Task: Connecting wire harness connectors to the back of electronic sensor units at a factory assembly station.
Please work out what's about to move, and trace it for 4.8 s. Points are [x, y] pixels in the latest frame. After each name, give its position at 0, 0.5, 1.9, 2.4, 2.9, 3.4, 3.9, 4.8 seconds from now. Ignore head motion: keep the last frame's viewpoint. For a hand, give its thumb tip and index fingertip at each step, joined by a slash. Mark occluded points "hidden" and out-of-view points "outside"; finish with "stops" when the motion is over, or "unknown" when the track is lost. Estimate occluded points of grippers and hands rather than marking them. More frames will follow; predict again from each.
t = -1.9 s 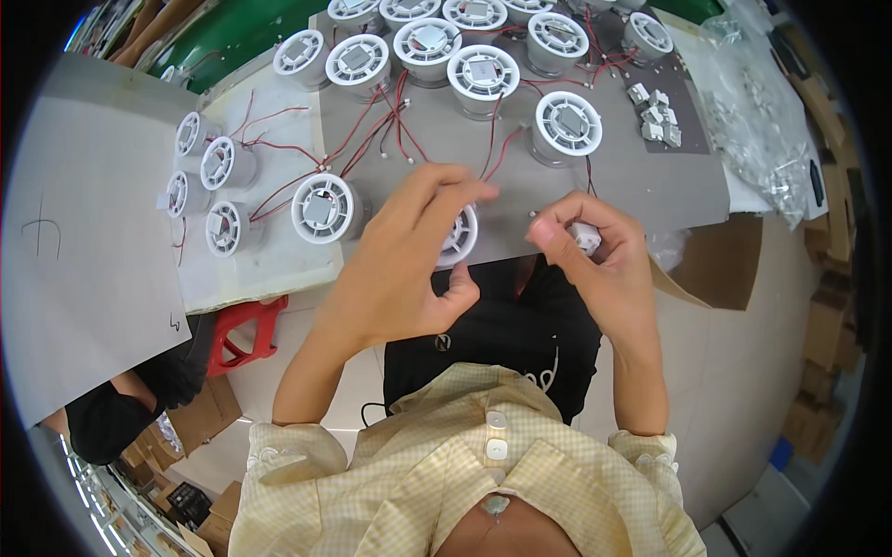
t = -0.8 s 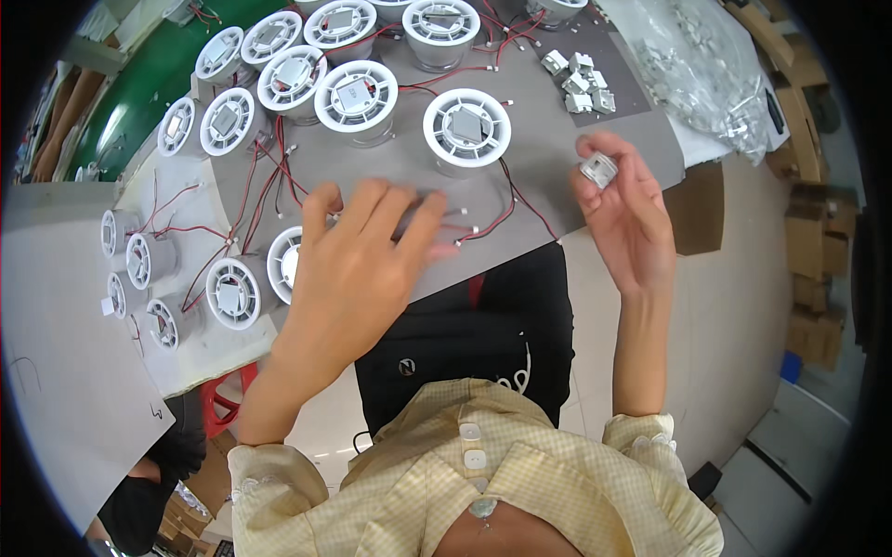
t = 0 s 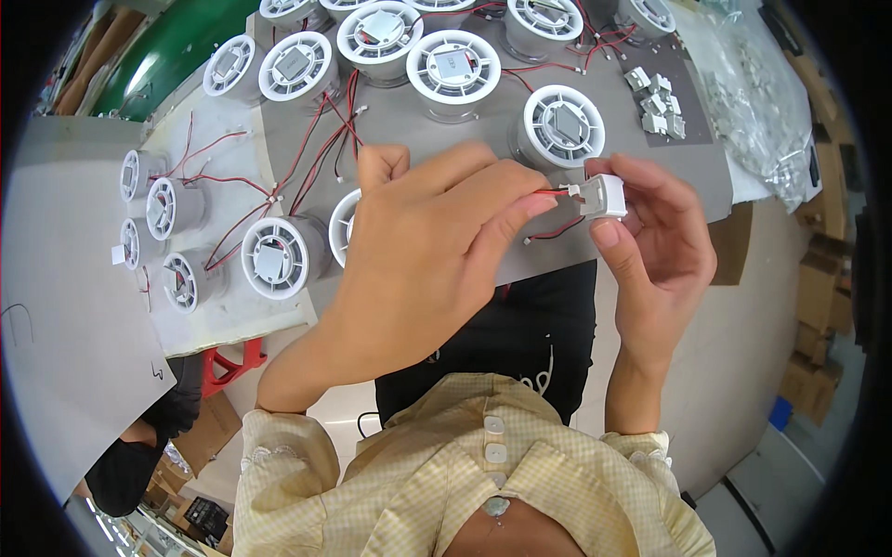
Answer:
small white square connector: [602, 196] [593, 198] [566, 213] [564, 200] [569, 197] [564, 187] [589, 195] [576, 207]
left hand: [527, 202]/[525, 195] [536, 224]/[527, 231] [528, 252]/[509, 267] [506, 216]/[499, 224] [511, 232]/[511, 237] [493, 210]/[526, 191] [531, 198]/[520, 150] [523, 217]/[500, 117]
right hand: [592, 222]/[614, 158] [589, 223]/[598, 164] [572, 226]/[557, 179] [567, 225]/[561, 166] [571, 225]/[571, 156] [553, 215]/[563, 161] [575, 216]/[592, 161] [582, 210]/[584, 162]

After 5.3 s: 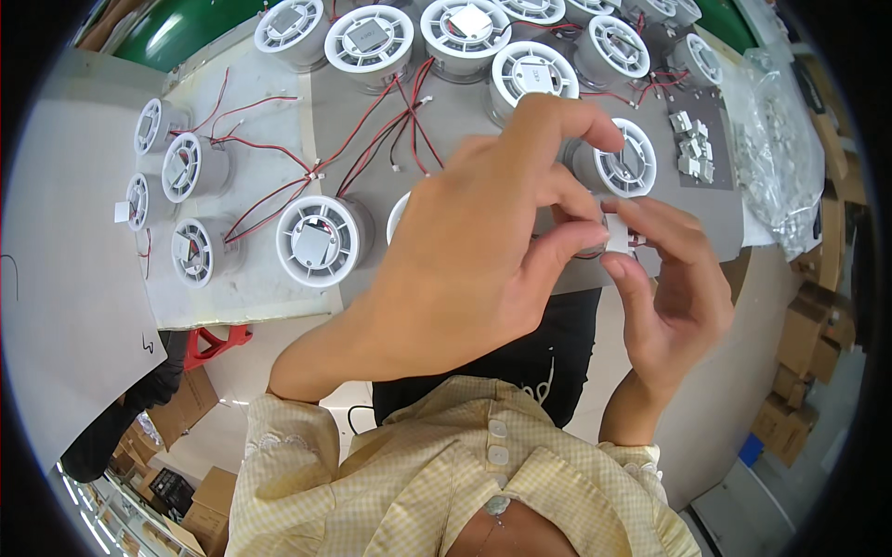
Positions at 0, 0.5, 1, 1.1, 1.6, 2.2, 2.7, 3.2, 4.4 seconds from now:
white round sensor unit with wires: [401, 220] [401, 220] [483, 261] [488, 254] [495, 253] [503, 252] [431, 177] [209, 8] [154, 30]
small white square connector: [617, 234] [551, 240] [526, 255] [529, 255] [534, 250] [550, 231] [513, 146] outside [190, 1]
white round sensor unit with wires: hidden hidden hidden hidden hidden hidden outside outside [462, 226]
left hand: [580, 242]/[595, 177] [481, 274]/[552, 197] [474, 289]/[536, 197] [476, 291]/[534, 197] [508, 300]/[518, 198] [508, 297]/[521, 196] [416, 252]/[496, 48] outside [478, 241]/[448, 200]
right hand: [597, 249]/[628, 208] [573, 259]/[571, 220] [550, 277]/[547, 239] [550, 277]/[551, 241] [555, 269]/[564, 236] [582, 271]/[598, 229] [643, 283]/[686, 211] [683, 255]/[701, 199] [754, 109]/[753, 94]

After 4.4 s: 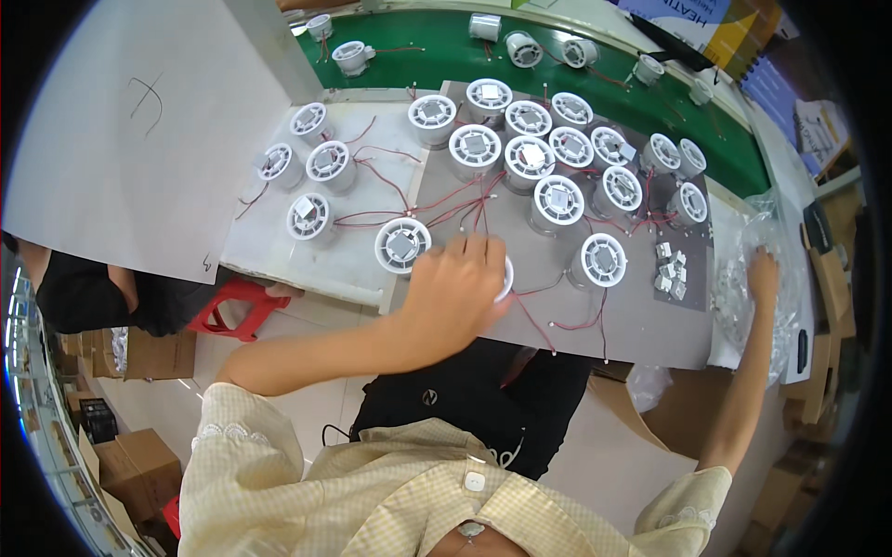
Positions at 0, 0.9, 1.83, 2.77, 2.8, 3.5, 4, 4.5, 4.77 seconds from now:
white round sensor unit with wires: [491, 278] [484, 245] stops
small white square connector: hidden hidden [678, 315] [634, 314] [635, 317] [627, 286] [613, 275] stops
left hand: [497, 295]/[488, 258] [527, 301]/[572, 291] [566, 268]/[573, 272] [566, 288]/[575, 278] [568, 287]/[578, 277] [567, 274]/[571, 265] [576, 277]/[574, 269] [579, 284]/[574, 278] [581, 286]/[573, 282]
right hand: [756, 256]/[758, 242] [779, 251]/[787, 239] [670, 320]/[685, 295] [640, 323]/[647, 301] [638, 328]/[648, 303] [623, 299]/[641, 263] [615, 288]/[624, 252] [614, 284]/[628, 249] [613, 291]/[620, 252]

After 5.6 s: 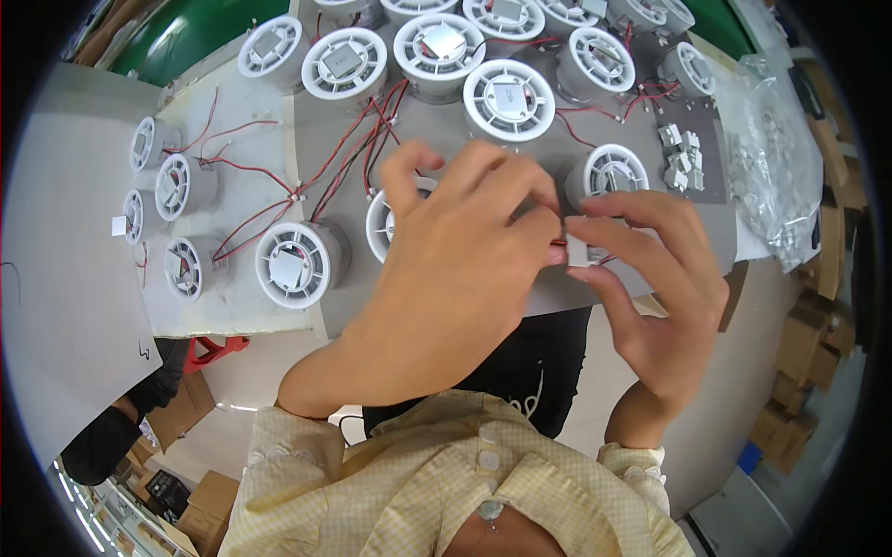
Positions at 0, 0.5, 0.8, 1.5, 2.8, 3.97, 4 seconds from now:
white round sensor unit with wires: [401, 223] [401, 223] [401, 223] [472, 256] [175, 38] [157, 49] [156, 49]
small white square connector: [577, 246] [542, 260] [533, 276] [529, 274] hidden [154, 19] [151, 18]
white round sensor unit with wires: hidden hidden hidden hidden outside outside [283, 97]
left hand: [533, 252]/[534, 243] [465, 243]/[474, 227] [471, 290]/[510, 241] [483, 307]/[488, 199] [180, 28]/[154, 19] [193, 60]/outside [284, 143]/[300, 39]
right hand: [587, 267]/[593, 215] [556, 282]/[556, 240] [546, 291]/[543, 256] [533, 288]/[537, 252] [695, 249]/[770, 190] [772, 279]/[791, 244] [768, 284]/[786, 250]

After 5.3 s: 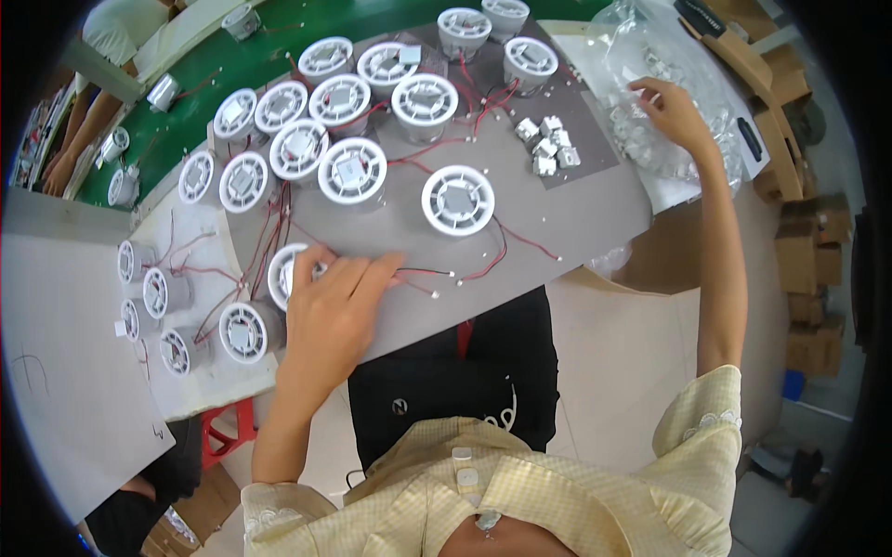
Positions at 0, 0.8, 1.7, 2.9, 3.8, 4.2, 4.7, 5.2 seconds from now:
white round sensor unit with wires: [297, 276] [328, 288] [328, 288] [328, 288] [328, 288] [328, 288] [328, 288] [376, 314]
small white square connector: hidden hidden [500, 212] [452, 250] [457, 273] [440, 292] [422, 300] [417, 300]
left hand: [356, 291]/[395, 247] [422, 279]/[430, 260] [412, 255]/[407, 240] [416, 277]/[410, 263] [426, 291]/[414, 264] [413, 292]/[406, 248] [388, 309]/[390, 289] [387, 347]/[377, 253]
right hand: [636, 105]/[631, 93] [678, 82]/[678, 67] [498, 234]/[494, 178] [472, 211]/[441, 222] [438, 309]/[445, 245] [450, 305]/[436, 265] [445, 311]/[425, 275] [438, 314]/[420, 279]

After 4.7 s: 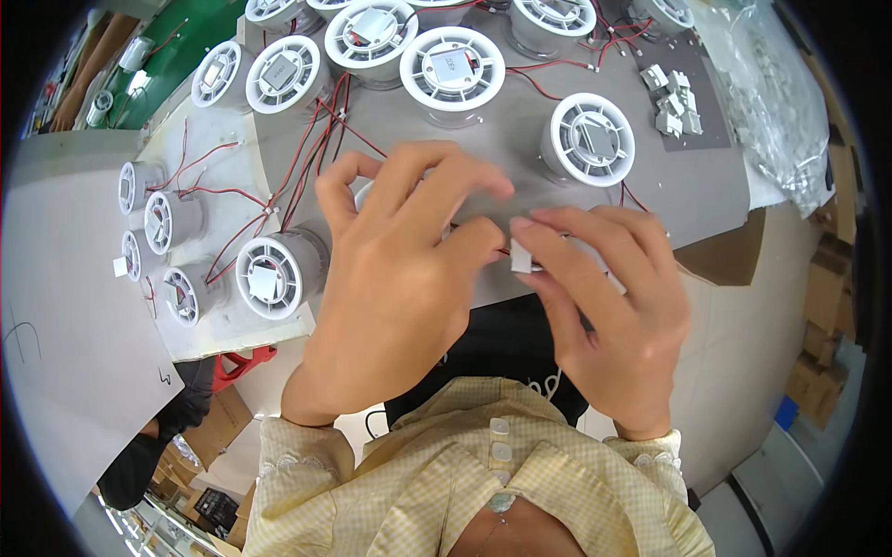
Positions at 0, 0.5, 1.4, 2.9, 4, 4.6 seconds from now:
white round sensor unit with wires: [390, 216] [445, 256] [441, 267] [151, 97] [99, 120] [133, 198]
small white square connector: [523, 255] [512, 253] [501, 270] [138, 57] hidden hidden
left hand: [471, 257]/[482, 234] [462, 305]/[476, 184] [476, 319]/[449, 204] [160, 129]/[102, 81] unknown
right hand: [544, 272]/[537, 226] [531, 272]/[526, 228] [502, 287]/[504, 240] [606, 297]/[766, 115] unknown

